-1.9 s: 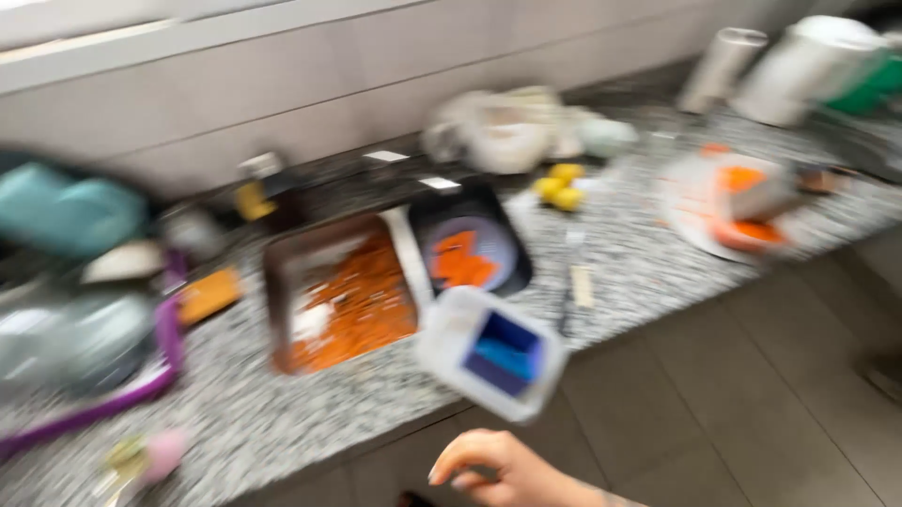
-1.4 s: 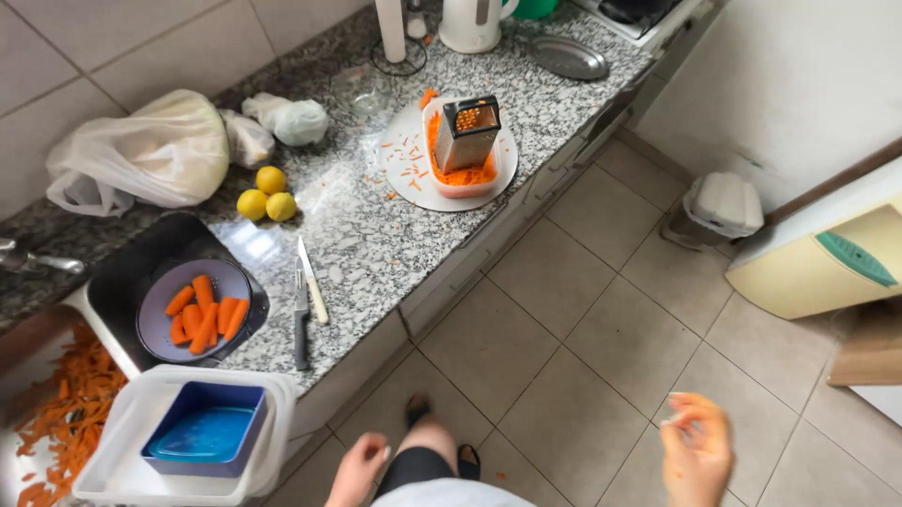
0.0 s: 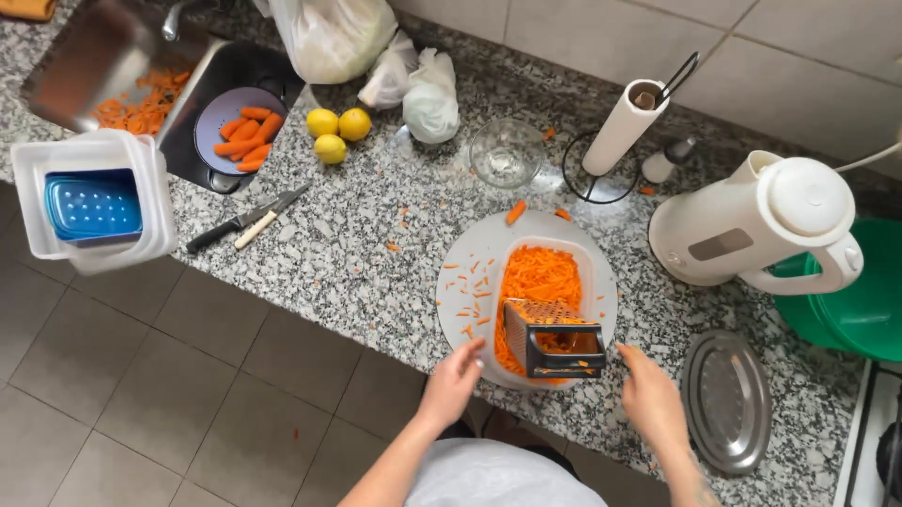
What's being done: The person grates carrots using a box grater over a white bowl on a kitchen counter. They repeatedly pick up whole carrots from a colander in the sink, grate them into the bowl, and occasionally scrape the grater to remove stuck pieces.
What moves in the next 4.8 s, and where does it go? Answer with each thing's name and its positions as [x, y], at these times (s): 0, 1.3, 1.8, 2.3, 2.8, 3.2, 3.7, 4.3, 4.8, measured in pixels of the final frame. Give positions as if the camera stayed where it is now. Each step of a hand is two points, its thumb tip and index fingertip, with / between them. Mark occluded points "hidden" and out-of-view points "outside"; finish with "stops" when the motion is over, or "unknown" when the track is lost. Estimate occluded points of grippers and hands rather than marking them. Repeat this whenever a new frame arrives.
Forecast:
handful of carrot shreds: [467, 293] [473, 330] [464, 366] [450, 376] [453, 394] [455, 405] [454, 427] [529, 433] [611, 440]
left hand: [477, 360]/[482, 338] [480, 304]/[474, 322] [473, 349]/[473, 367] [456, 341]/[444, 365] [465, 398]/[451, 410] [392, 271]/[408, 282] [398, 224]/[410, 241] [392, 422]/[394, 438] [470, 387]/[476, 381]
right hand: [629, 379]/[621, 348] [493, 486]/[491, 470] [443, 440]/[435, 433] [481, 398]/[455, 385] [484, 392]/[475, 399] [465, 394]/[443, 391] [460, 410]/[437, 414] [415, 387]/[410, 403] [627, 430]/[606, 418]

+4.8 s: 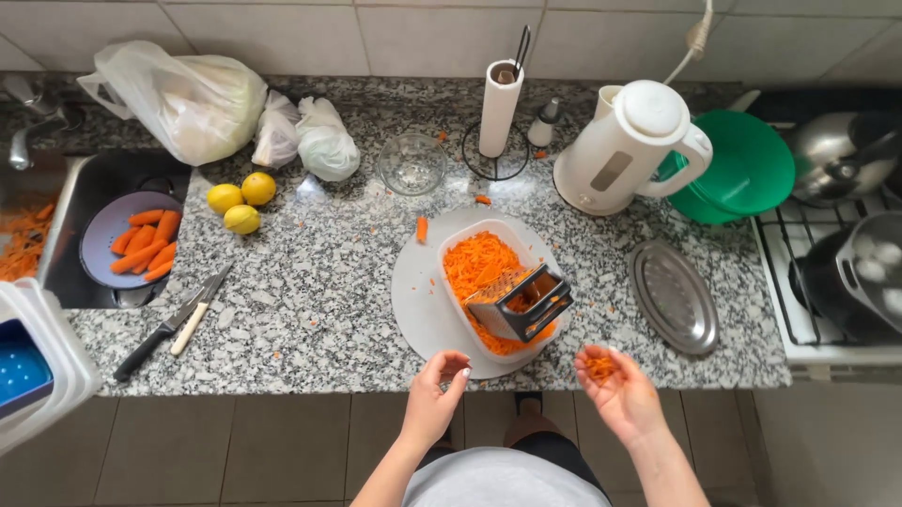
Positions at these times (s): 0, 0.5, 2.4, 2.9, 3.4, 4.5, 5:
left hand: [464, 372]/[466, 365] [452, 349]/[445, 343] unknown
right hand: [608, 350]/[588, 349] [554, 223]/[524, 230] [578, 218]/[570, 214] [581, 243]/[573, 232] [465, 501]/outside [826, 242]/[841, 268] unknown

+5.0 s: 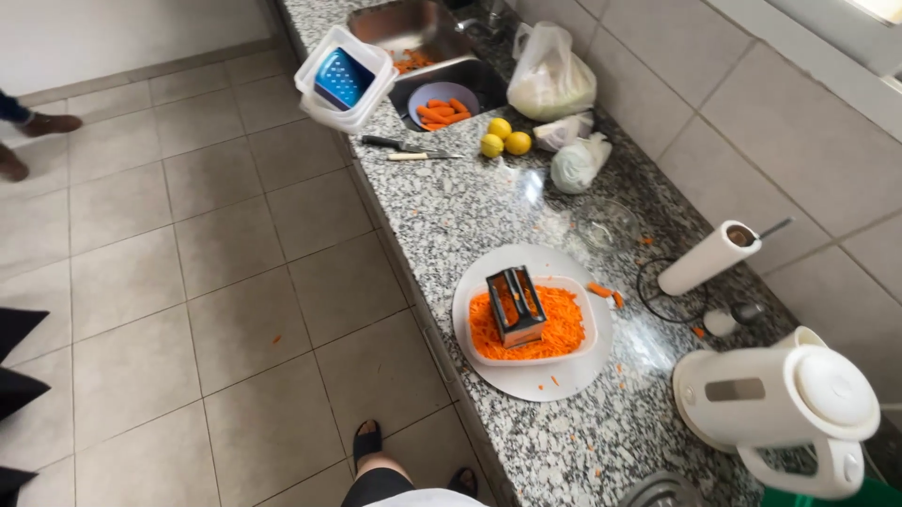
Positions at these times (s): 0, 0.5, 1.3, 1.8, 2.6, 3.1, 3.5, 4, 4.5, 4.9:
long peeled carrot: hidden hidden hidden [441, 126] [414, 156] [527, 398] [692, 477] [626, 470] [629, 401] [629, 401]

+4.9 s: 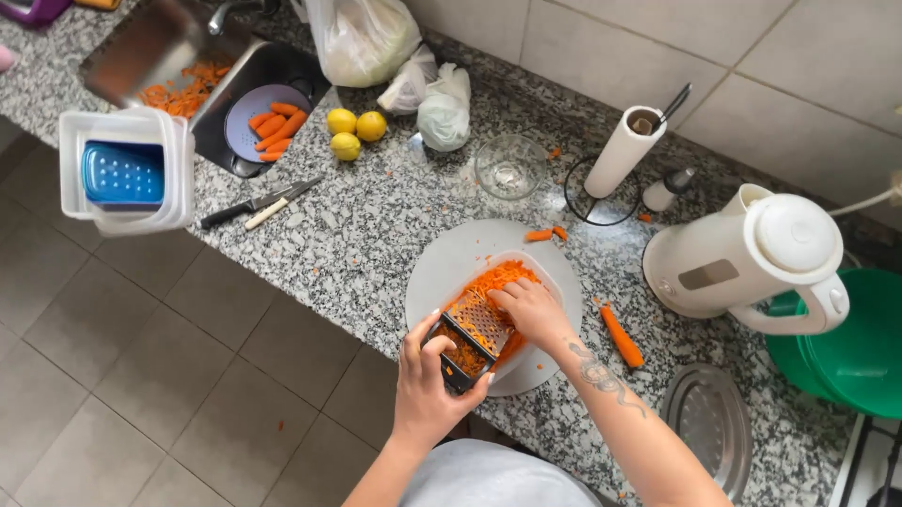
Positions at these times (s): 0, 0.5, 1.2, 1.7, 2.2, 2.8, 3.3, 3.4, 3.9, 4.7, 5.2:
small carrot stub: [499, 297] [502, 321] [489, 321] [479, 321] [480, 317] [504, 324] [501, 325] [514, 315] [494, 329] [492, 319] [504, 316]
left hand: [486, 376]/[452, 353] [503, 362]/[468, 344] [481, 374]/[452, 347] [486, 373]/[452, 363] [481, 372]/[453, 358] stops
right hand: [513, 308]/[492, 294] [496, 314]/[512, 326] [488, 300]/[500, 318] [476, 318]/[483, 331] [477, 320]/[496, 339] [496, 326]/[490, 322] [499, 325]/[494, 318] [508, 318]/[501, 311] [490, 325]/[492, 332] [487, 321]/[499, 331] [499, 313]/[508, 324]

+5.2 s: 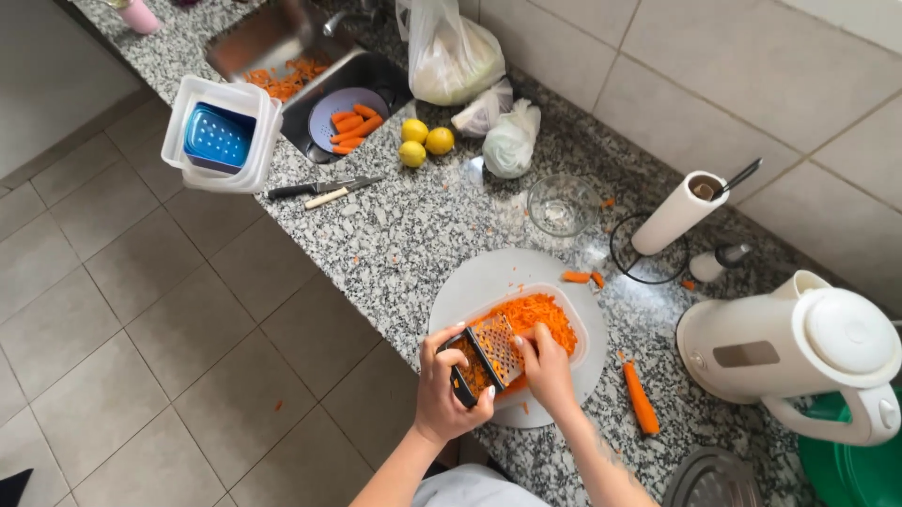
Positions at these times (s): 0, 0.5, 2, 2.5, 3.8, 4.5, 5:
metal box grater with black handle: [481, 359] [464, 329] [452, 330] stops
small carrot stub: [524, 339] [518, 340] [493, 325] [495, 321] [497, 320] [487, 321] [488, 326]
left hand: [486, 384]/[463, 363] [467, 357]/[450, 333] [450, 356]/[434, 334] [459, 351]/[443, 328] [454, 351]/[440, 328] [461, 351]/[440, 329] [452, 351]/[437, 331]
right hand: [520, 335]/[526, 348] [521, 341]/[519, 335] [488, 321]/[491, 334] [490, 318]/[496, 334] [490, 322]/[501, 337] [482, 322]/[490, 333] [482, 323]/[493, 339]

